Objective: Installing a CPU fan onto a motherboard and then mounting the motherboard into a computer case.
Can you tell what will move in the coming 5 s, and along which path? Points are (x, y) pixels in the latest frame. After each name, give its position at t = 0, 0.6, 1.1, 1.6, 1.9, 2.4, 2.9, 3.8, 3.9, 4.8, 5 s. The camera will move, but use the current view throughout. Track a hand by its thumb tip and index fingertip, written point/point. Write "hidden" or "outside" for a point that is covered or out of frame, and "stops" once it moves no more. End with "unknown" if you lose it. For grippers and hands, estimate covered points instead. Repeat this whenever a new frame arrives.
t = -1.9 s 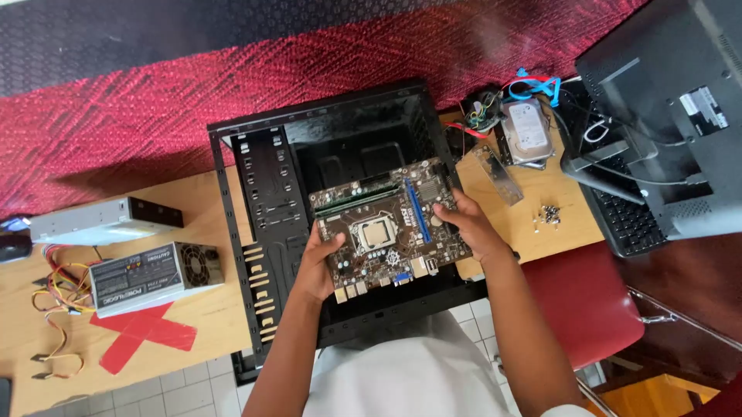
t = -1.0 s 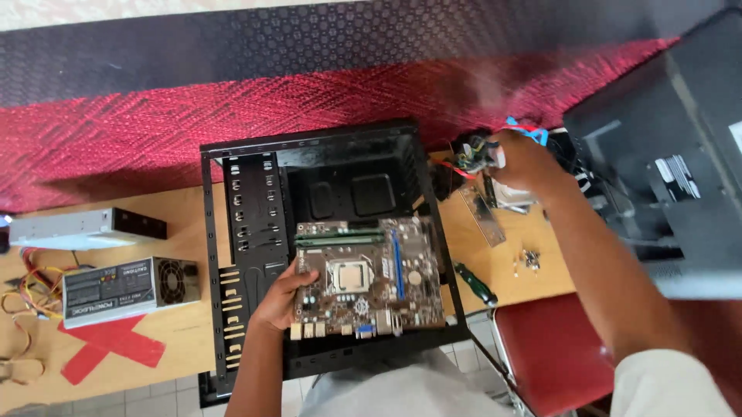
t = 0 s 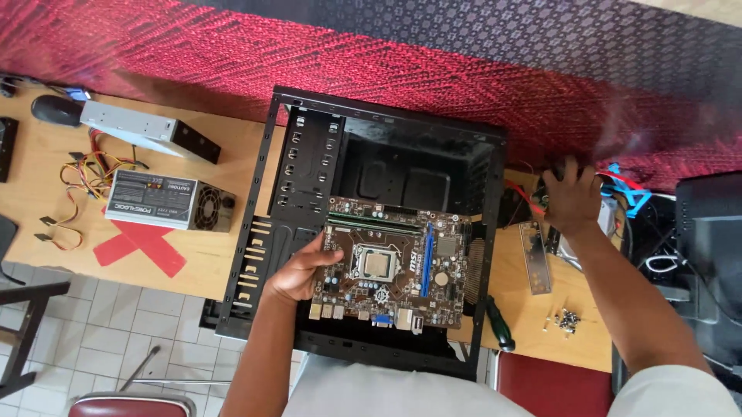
brown MSI motherboard: (391, 265) (396, 260) (395, 258) (397, 260) (396, 260) (390, 261) (397, 255) (390, 230) (392, 233) (392, 238) (397, 244)
black CPU fan with heatsink: (559, 192) (635, 202) (543, 272) (478, 267) (454, 272) (415, 287) (412, 285) (403, 280) (393, 277) (390, 251) (380, 255)
left hand: (326, 256)/(327, 229) (340, 253)/(331, 225) (342, 251)/(330, 223) (339, 254)/(339, 222) (341, 251)/(339, 224) (342, 252)/(344, 219) (344, 259)/(347, 222) (367, 304)/(364, 247) (365, 307)/(364, 250) (364, 300)/(370, 247) (368, 302)/(371, 252)
right hand: (547, 215)/(549, 175) (601, 206)/(659, 182) (516, 317)/(596, 247) (520, 311)/(483, 233) (478, 286)/(468, 247) (387, 324)/(443, 234) (380, 322)/(434, 237) (359, 303)/(427, 240) (353, 297)/(417, 236) (414, 274)/(460, 251) (405, 279)/(428, 243)

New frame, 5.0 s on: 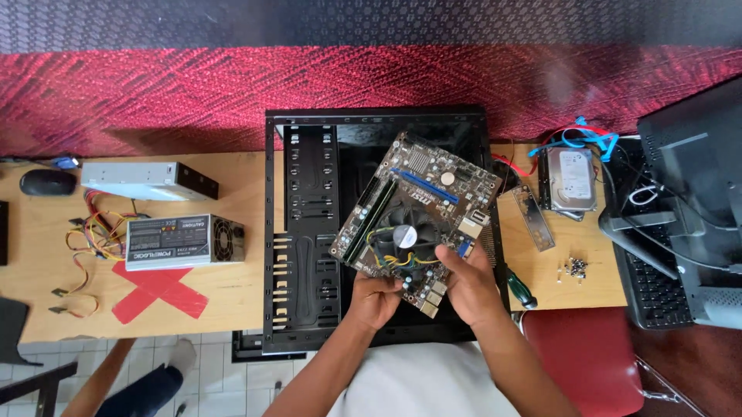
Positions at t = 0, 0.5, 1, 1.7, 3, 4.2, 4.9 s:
brown MSI motherboard: (417, 225) (434, 228) (437, 249) (433, 251) (426, 258) (444, 271) (428, 267)
black CPU fan with heatsink: (407, 236) (453, 258) (455, 276) (454, 283) (499, 317) (477, 325) (459, 312)
left hand: (402, 287)/(392, 241) (365, 302)/(389, 248) (416, 287)/(374, 263) (429, 279)/(417, 254) (421, 321)/(400, 272) (424, 356)/(404, 280) (422, 329)/(406, 276)
right hand: (438, 249)/(447, 215) (485, 246)/(469, 221) (478, 256)/(476, 216) (445, 329)/(430, 246) (485, 374)/(506, 318) (464, 368)/(451, 339) (441, 355)/(429, 303)

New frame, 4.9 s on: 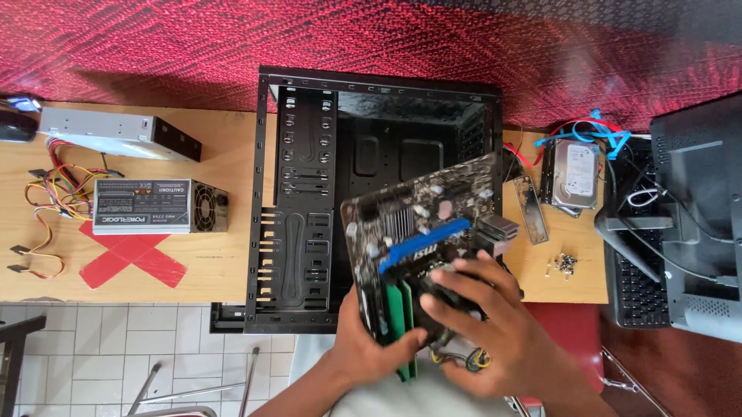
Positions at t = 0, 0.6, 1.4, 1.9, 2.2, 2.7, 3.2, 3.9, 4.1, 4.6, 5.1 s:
brown MSI motherboard: (431, 264) (417, 263) (409, 256) (412, 260) (408, 257) (415, 254) (410, 258) (404, 260) stops
black CPU fan with heatsink: (458, 313) (435, 295) (427, 288) (436, 286) (434, 286) (441, 292) (441, 285) (431, 301) (432, 298) (432, 297) (428, 286)
left hand: (421, 333)/(405, 270) (407, 294)/(393, 254) (411, 299)/(347, 250) (414, 303)/(376, 244) (408, 299)/(372, 243) (402, 309)/(343, 257) (402, 289)/(372, 234) (379, 307)/(339, 250) (382, 300)/(349, 242) (379, 298)/(341, 250) (376, 287)/(344, 238)
right hand: (433, 354)/(428, 303) (408, 281)/(399, 258) (419, 275)/(405, 257) (411, 272)/(418, 262) (416, 316)/(421, 252) (438, 325)/(437, 276) (435, 318)/(434, 259) (490, 262)/(471, 256) (470, 270)/(451, 253) (472, 256)/(467, 256) (470, 253)/(468, 239)

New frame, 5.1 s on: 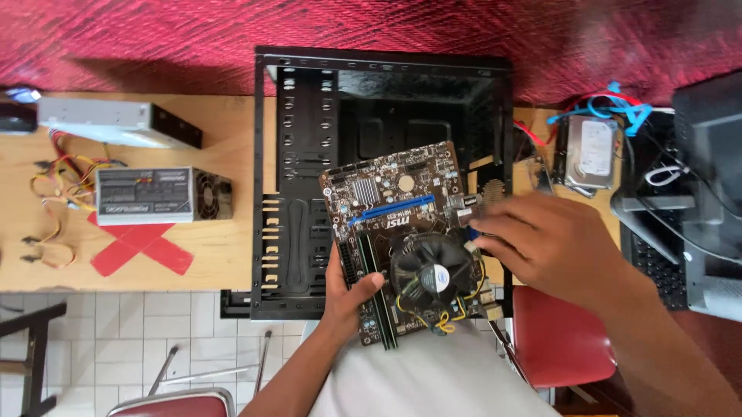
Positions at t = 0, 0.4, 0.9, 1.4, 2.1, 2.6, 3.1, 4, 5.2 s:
brown MSI motherboard: (406, 243) (386, 226) (382, 233) (381, 231) (381, 232) (382, 233) (382, 234) (405, 249) (442, 246)
black CPU fan with heatsink: (432, 273) (414, 249) (416, 257) (420, 254) (421, 251) (417, 258) (416, 257) (423, 278) (451, 293)
left hand: (379, 275)/(348, 224) (360, 258)/(317, 236) (360, 268)/(337, 228) (360, 271)/(335, 230) (365, 273)/(321, 232) (364, 270)/(316, 236) (365, 271)/(321, 233) (388, 283)/(358, 233) (402, 340)/(369, 281)
right hand: (476, 239)/(474, 224) (460, 278)/(460, 262) (455, 285)/(459, 269) (461, 280)/(465, 261) (458, 277)/(466, 266) (457, 280)/(458, 261) (457, 279)/(460, 266) (398, 266)/(396, 242) (426, 322)/(427, 297)

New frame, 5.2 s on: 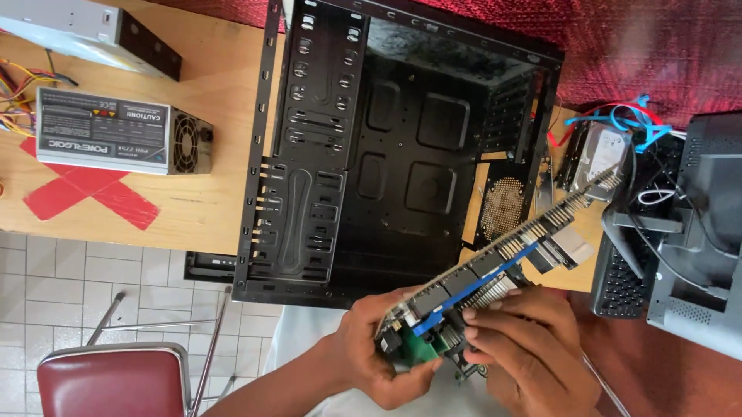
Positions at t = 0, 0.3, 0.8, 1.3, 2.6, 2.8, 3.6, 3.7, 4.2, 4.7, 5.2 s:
brown MSI motherboard: (493, 266) (492, 267) (442, 245) (417, 238) (425, 235) (420, 234) (479, 308) (485, 323) (461, 301) (451, 237) (469, 254)
black CPU fan with heatsink: (493, 319) (483, 316) (458, 292) (440, 263) (450, 277) (449, 278) (476, 362) (481, 379) (470, 350) (461, 282) (461, 306)
left hand: (430, 363)/(404, 294) (431, 363)/(415, 287) (425, 293)/(398, 241) (395, 261)/(343, 218) (406, 274)/(365, 207) (408, 277)/(375, 216) (420, 378)/(434, 353) (423, 392)/(416, 316) (413, 363)/(403, 279) (430, 276)/(412, 217) (437, 307)/(428, 229)
right hand: (457, 344)/(466, 320) (450, 343)/(460, 314) (443, 272)/(435, 239) (461, 311)/(462, 214) (471, 305)/(476, 241) (464, 341)/(464, 245) (448, 358)/(456, 360) (454, 375)/(457, 370) (452, 346)/(445, 340) (440, 252)/(434, 242) (453, 277)/(452, 282)

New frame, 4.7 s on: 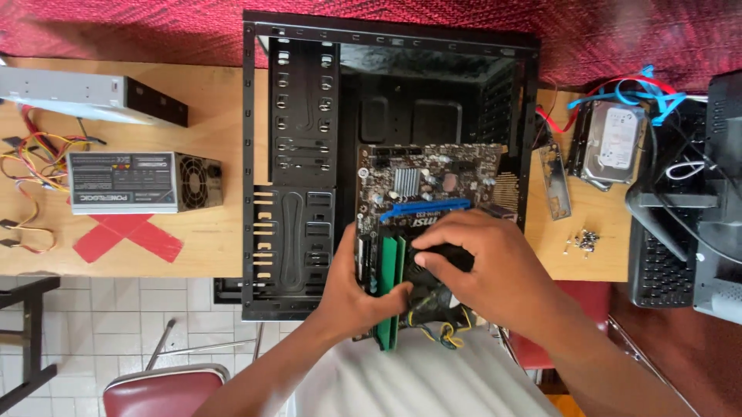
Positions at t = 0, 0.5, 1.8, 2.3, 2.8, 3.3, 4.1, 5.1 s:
brown MSI motherboard: (429, 241) (444, 256) (433, 263) (427, 261) (426, 259) (411, 246) (394, 235) (424, 249)
black CPU fan with heatsink: (443, 284) (443, 308) (445, 309) (441, 298) (443, 297) (423, 276) (411, 238) (437, 307)
left hand: (410, 281)/(391, 225) (414, 311)/(402, 235) (415, 309)/(390, 247) (414, 301)/(394, 244) (411, 298)/(396, 250) (379, 283)/(331, 231) (379, 257)/(342, 214) (395, 286)/(337, 218)
right hand: (418, 257)/(414, 247) (433, 280)/(432, 285) (432, 268)/(426, 276) (411, 274)/(417, 260) (410, 275)/(414, 260) (497, 243)/(512, 204) (487, 270)/(513, 230) (407, 343)/(416, 349)

